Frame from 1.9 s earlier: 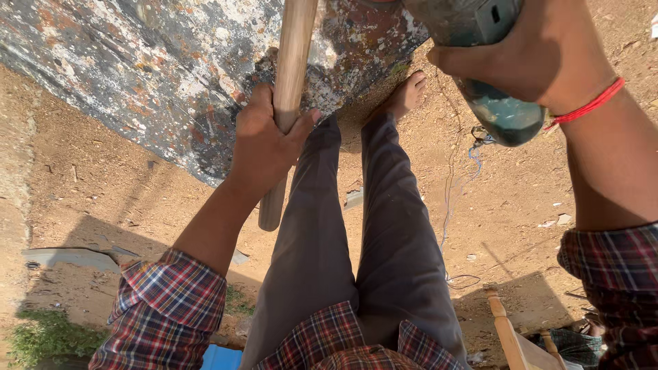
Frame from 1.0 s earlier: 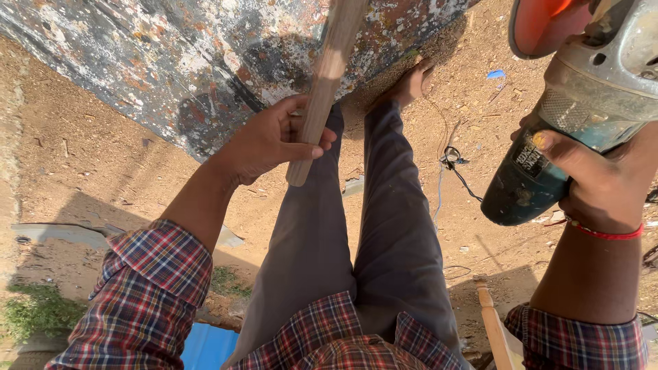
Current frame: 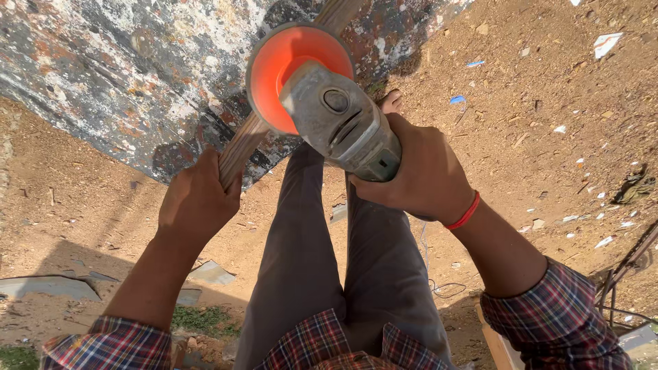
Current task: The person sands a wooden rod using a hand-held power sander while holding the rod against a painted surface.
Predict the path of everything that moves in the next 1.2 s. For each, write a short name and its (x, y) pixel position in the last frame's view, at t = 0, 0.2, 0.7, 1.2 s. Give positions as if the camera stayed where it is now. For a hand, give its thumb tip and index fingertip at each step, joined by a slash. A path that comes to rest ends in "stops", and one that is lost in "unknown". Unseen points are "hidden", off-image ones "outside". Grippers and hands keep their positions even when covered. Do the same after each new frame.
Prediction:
wooden rod: (265, 118) (293, 86) (282, 102) (313, 84)
power sander with orange disc: (350, 128) (456, 61) (379, 78) (500, 64)
left hand: (239, 174)/(218, 163) (242, 175)/(224, 166) (260, 174)/(229, 172) (268, 178)/(250, 166)
right hand: (356, 181)/(375, 132) (430, 105)/(442, 79) (379, 135)/(398, 93) (469, 47)/(494, 9)

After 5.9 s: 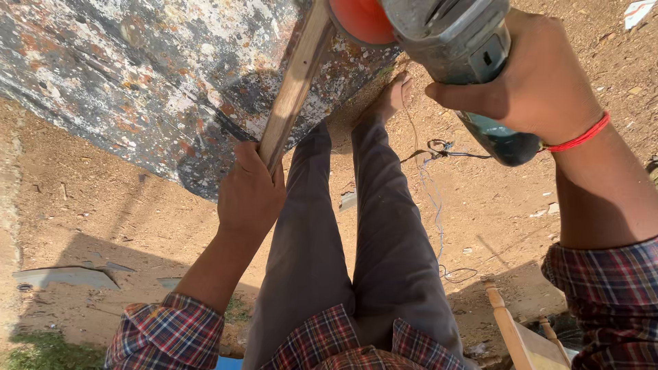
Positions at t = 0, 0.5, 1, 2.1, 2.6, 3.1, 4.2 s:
wooden rod: (301, 72) (284, 102) (301, 49) (314, 50) (296, 97) (309, 52) (301, 73)
power sander with orange disc: (463, 57) (383, 90) (463, 17) (502, 23) (382, 94) hidden (426, 32)
left hand: (282, 161)/(254, 152) (281, 171)/(255, 160) (281, 170)/(259, 164) (281, 174)/(261, 157) (286, 178)/(266, 165) (293, 174)/(273, 168) (307, 172)/(285, 181)
right hand: (440, 96)/(465, 45) (391, 135)/(407, 81) (431, 35)/outside (449, 36)/outside (391, 143)/(412, 85) unknown

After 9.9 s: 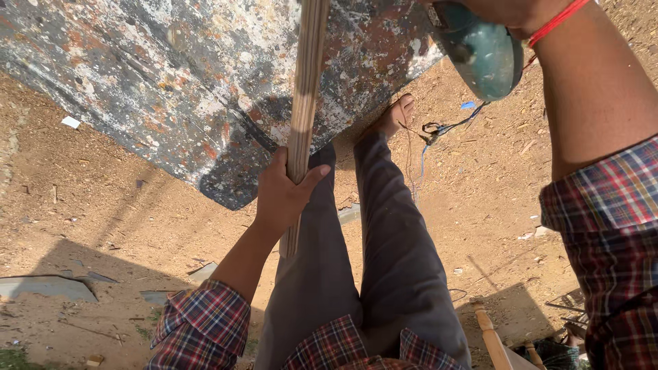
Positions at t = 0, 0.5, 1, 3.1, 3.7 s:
wooden rod: (305, 92) (284, 102) (315, 76) (348, 63) (348, 67)
power sander with orange disc: hidden (359, 67) (492, 82) hidden (493, 82)
left hand: (327, 168)/(300, 167) (302, 156)/(279, 160) (293, 147)/(266, 141) (307, 158)/(285, 148) (304, 164)/(287, 158)

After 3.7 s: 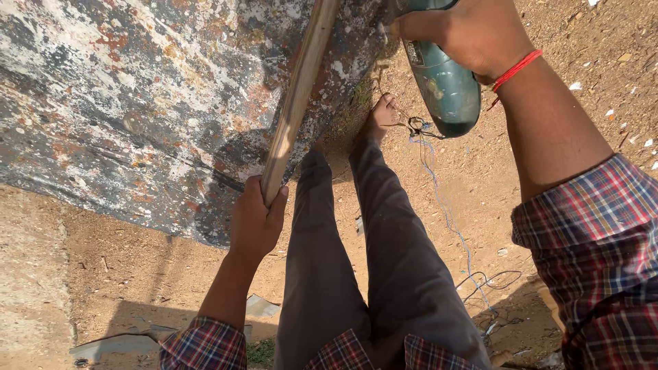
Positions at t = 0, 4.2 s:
wooden rod: (303, 82) (278, 121)
left hand: (285, 187)/(270, 185) (299, 184)/(288, 196)

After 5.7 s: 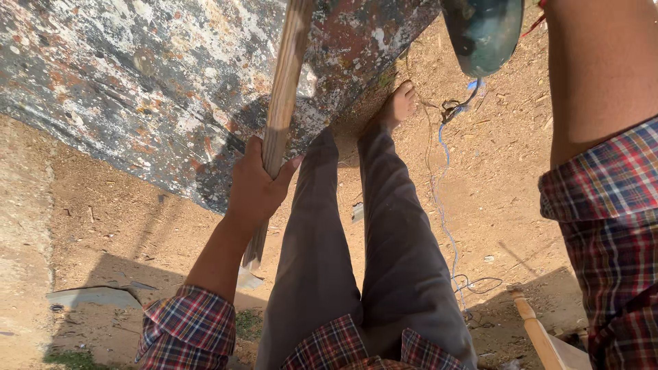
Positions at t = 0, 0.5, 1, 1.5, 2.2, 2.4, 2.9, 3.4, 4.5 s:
wooden rod: (285, 87) (299, 82) (232, 19) outside outside outside outside outside hidden
power sander with orange disc: hidden (587, 111) (578, 196) (575, 193) (569, 194) (562, 194) (545, 177) (542, 167) (570, 154)
left hand: (301, 158)/(271, 151) (279, 154)/(275, 138) (281, 37)/(284, 54) outside outside outside (248, 37)/(246, 61) (227, 26)/(224, 55) unknown

